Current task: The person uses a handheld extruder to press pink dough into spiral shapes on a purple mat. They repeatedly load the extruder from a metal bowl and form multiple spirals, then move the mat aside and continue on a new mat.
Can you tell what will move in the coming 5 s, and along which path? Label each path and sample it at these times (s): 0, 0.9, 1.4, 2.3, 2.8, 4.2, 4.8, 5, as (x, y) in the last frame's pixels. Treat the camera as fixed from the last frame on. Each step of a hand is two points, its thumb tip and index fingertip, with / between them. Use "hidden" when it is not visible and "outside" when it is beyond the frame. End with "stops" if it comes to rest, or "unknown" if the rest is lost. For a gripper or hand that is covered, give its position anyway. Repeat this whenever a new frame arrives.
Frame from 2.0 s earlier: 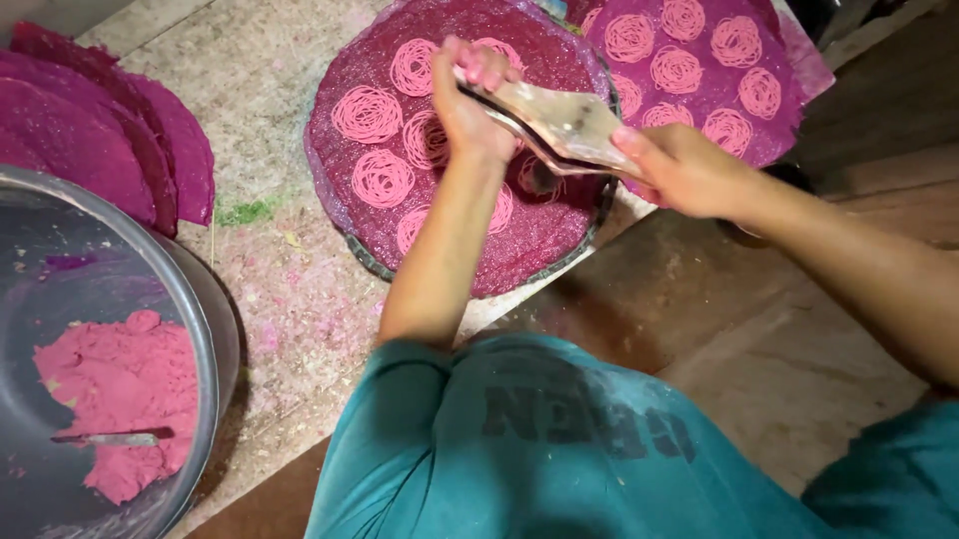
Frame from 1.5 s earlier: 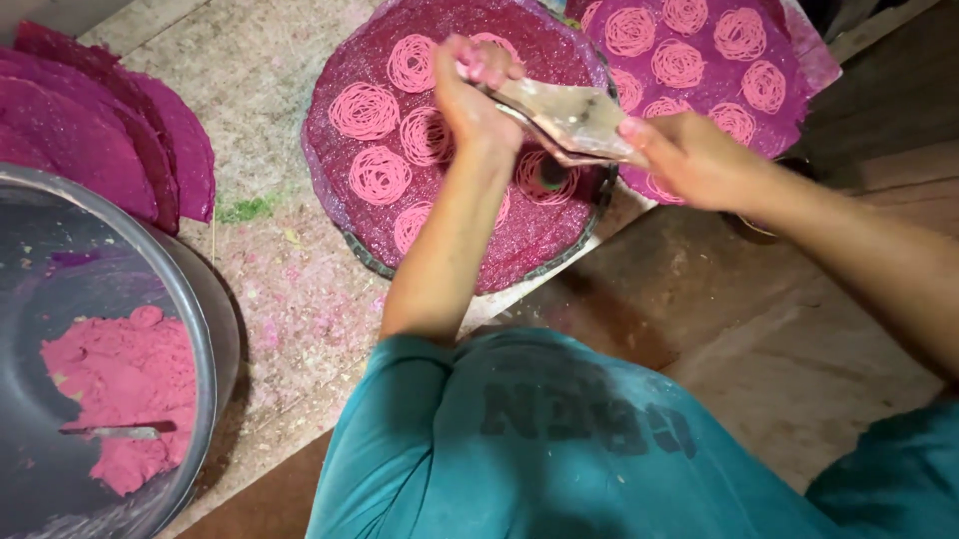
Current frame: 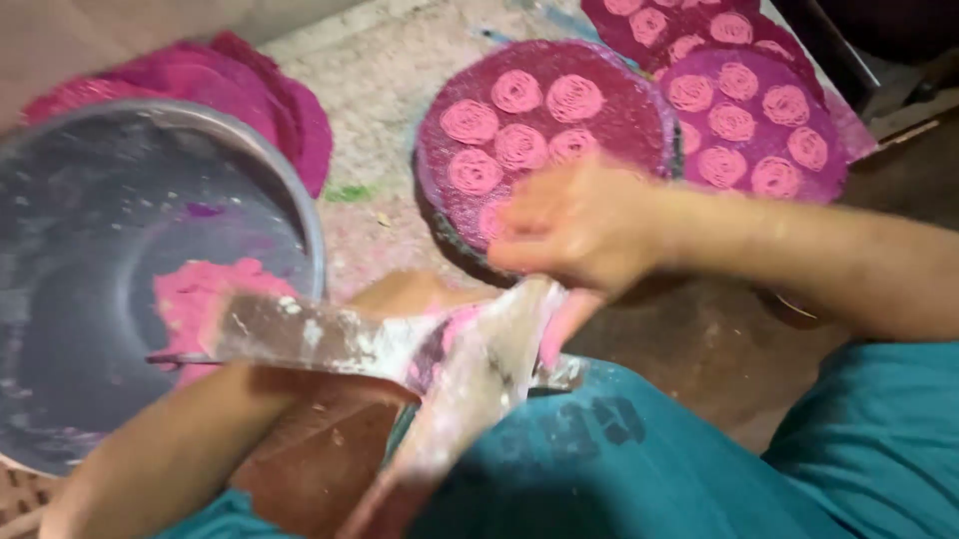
wooden handheld dough extruder: (457, 359) outside outside outside outside outside outside outside
knife with wooden handle: (180, 359) (180, 359) (187, 360) (183, 353) (132, 325) (129, 327) (74, 351) (123, 295)
left hand: (445, 232)/(438, 190) outside outside outside (12, 434)/outside outside (5, 435)/outside (8, 435)/outside
right hand: (540, 361)/(526, 266) (73, 333)/(24, 310) (150, 372)/(148, 366) (57, 404)/(48, 393) outside (9, 358)/(50, 349) outside outside

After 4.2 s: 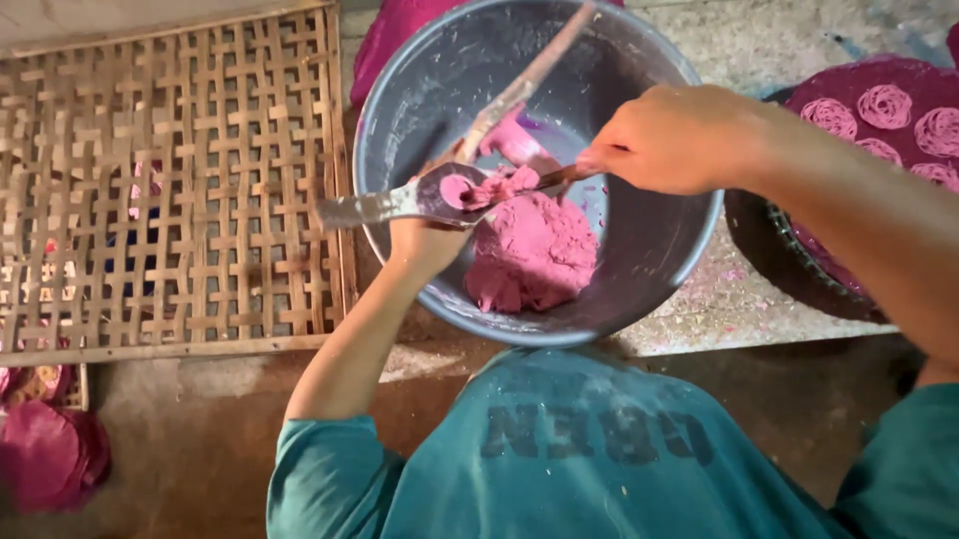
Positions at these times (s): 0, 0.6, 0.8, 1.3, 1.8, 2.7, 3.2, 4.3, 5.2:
wooden handheld dough extruder: (462, 177) (456, 186) (476, 189) (473, 186) (474, 186) (777, 262) outside outside outside
knife with wooden handle: (562, 177) (564, 178) (644, 151) (638, 164) (621, 182) (496, 222) stops
left hand: (501, 200)/(465, 132) (488, 220)/(478, 195) (509, 223)/(496, 204) (505, 218)/(499, 176) (496, 204)/(484, 158) (729, 306)/(731, 268) outside (943, 69)/(958, 47) outside
right hand: (597, 162)/(596, 170) (656, 174)/(644, 175) (557, 210)/(544, 196) (545, 210)/(528, 191) (542, 220)/(535, 205) outside outside outside outside

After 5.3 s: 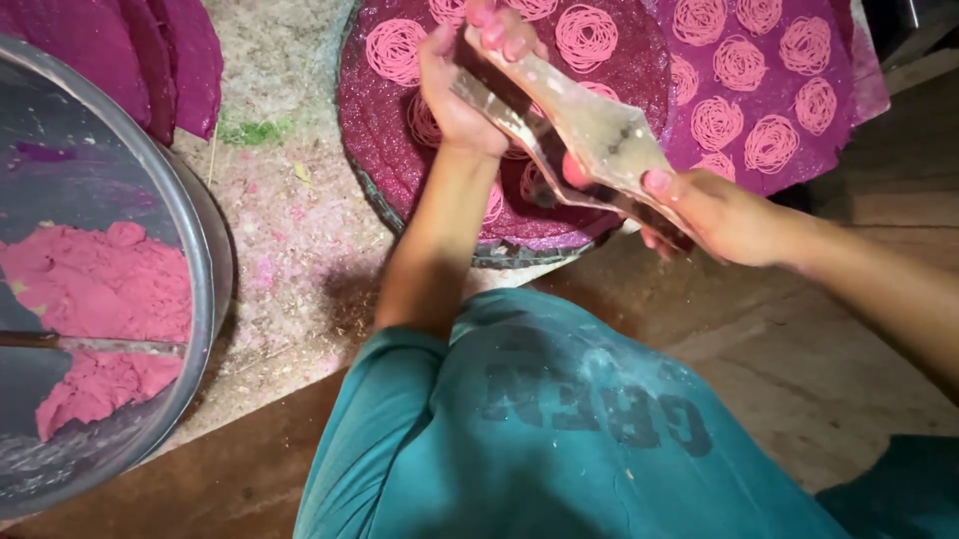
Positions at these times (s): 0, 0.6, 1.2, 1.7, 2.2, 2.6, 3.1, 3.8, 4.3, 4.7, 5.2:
wooden handheld dough extruder: (592, 138) (607, 135) (609, 107) (724, 165) (402, 267) (345, 305) (340, 333) (373, 324) (373, 324) (373, 324) hidden
dark magenta round mat with dough spirals: (502, 105) (502, 105) (502, 105) (502, 105) (502, 105) (502, 105) (502, 105) (527, 146) (537, 123) (657, 55) outside
left hand: (448, 25)/(478, 33) (467, 23)/(494, 33) (529, 134)/(540, 115) (402, 168)/(411, 134) (444, 273)/(399, 223) (368, 328)/(350, 316) (353, 365)/(327, 356) (400, 171)/(371, 134) (392, 129)/(380, 130) (533, 6)/(523, 3) outside
right hand: (658, 172)/(651, 235) (670, 165)/(665, 219) (669, 157)/(645, 184) (756, 250)/(675, 219) (490, 331)/(469, 265) (634, 113)/(654, 91) (627, 97)/(641, 88) (655, 110)/(647, 75) (661, 99)/(657, 58) (800, 13)/outside outside

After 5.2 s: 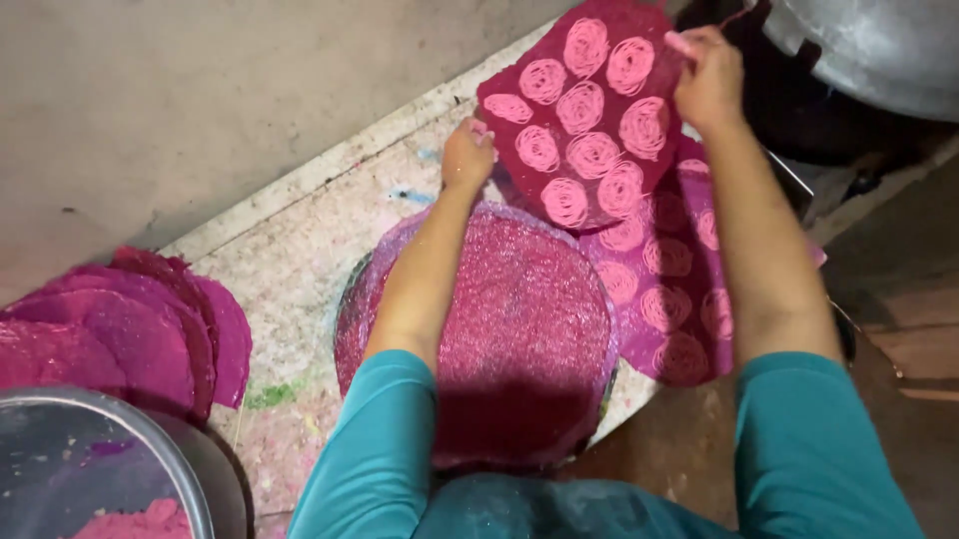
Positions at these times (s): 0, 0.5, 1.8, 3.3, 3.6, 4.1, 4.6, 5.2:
wooden handheld dough extruder: hidden hidden (356, 477) (331, 402) (322, 389) (317, 386) (338, 376) (350, 364)
dark magenta round mat with dough spirals: (581, 120) (268, 397) stops
left hand: (488, 137)/(483, 131) (331, 262)/(326, 250) outside/(297, 504) (145, 412)/(180, 419) (129, 410)/(166, 413) (115, 405)/(159, 410) (173, 379)/(203, 379) (309, 444)/(307, 413)
right hand: (688, 66)/(666, 37) (608, 201)/(605, 173) outside/(345, 536) (336, 431)/(389, 453) (320, 428)/(373, 439) (308, 434)/(360, 433) (332, 419)/(382, 421) (343, 416)/(374, 414)

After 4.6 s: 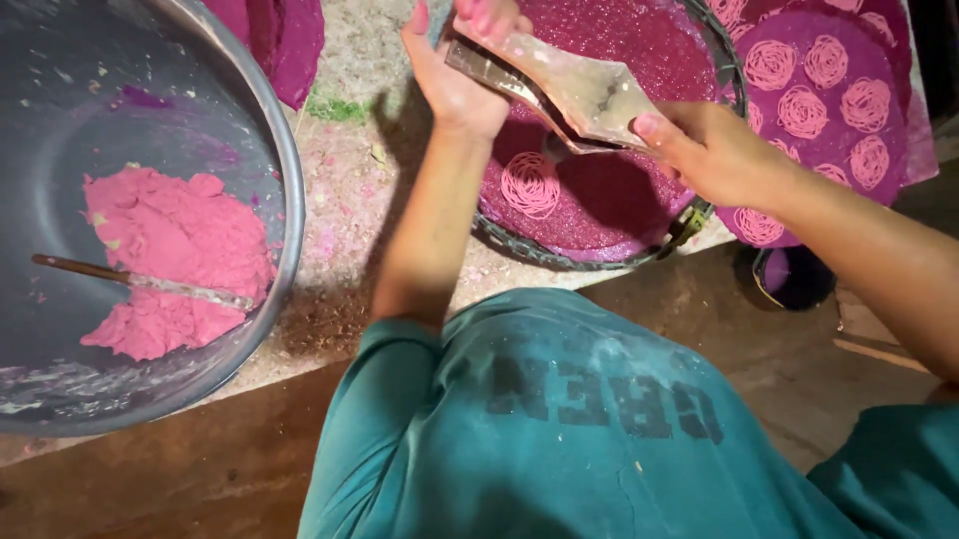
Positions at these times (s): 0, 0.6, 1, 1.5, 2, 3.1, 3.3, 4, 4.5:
wooden handheld dough extruder: (577, 99) (595, 91) (654, 118) (725, 173) (637, 195) (6, 235) outside outside outside
knife with wooden handle: (142, 280) (142, 280) (142, 280) (142, 280) (142, 280) (142, 280) (142, 280) (153, 288) (159, 332)
left hand: outside/(472, 15) (498, 172)/(511, 134) (531, 234)/(535, 223) (529, 216)/(528, 209) (604, 197)/(617, 146) (81, 290)/(103, 266) outside outside outside
right hand: (644, 118)/(656, 154) (651, 122)/(640, 146) (719, 166)/(658, 175) (775, 230)/(693, 229) (726, 280)/(764, 193) (41, 66)/outside (73, 226)/(23, 202) (192, 301)/(203, 290) (163, 342)/(132, 340)

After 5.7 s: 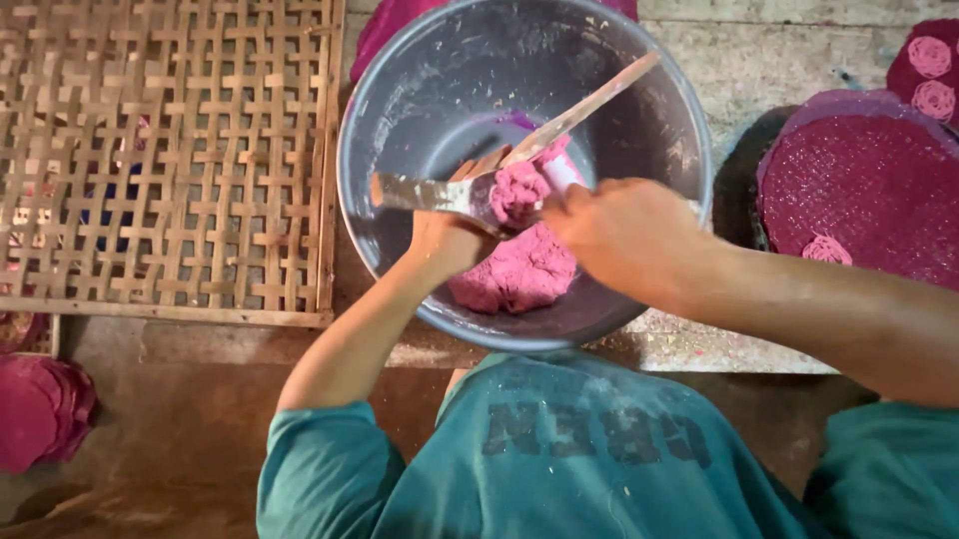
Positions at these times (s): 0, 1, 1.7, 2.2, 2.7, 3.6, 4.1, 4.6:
wooden handheld dough extruder: (502, 183) (445, 126) (475, 168) (420, 136) (388, 89) outside outside outside
knife with wooden handle: (599, 202) (563, 199) (596, 176) (541, 168) (483, 257) (523, 234) stops
left hand: (517, 201)/(505, 140) (475, 131)/(411, 55) (487, 216)/(474, 134) (448, 158)/(412, 82) (428, 145)/(412, 108) (946, 389)/(950, 344) (873, 213)/(872, 151) (894, 175)/(895, 141)
right hand: (582, 224)/(568, 204) (567, 215)/(550, 186) (612, 207)/(583, 177) (576, 201)/(565, 172) (535, 264)/(517, 231) outside outside outside

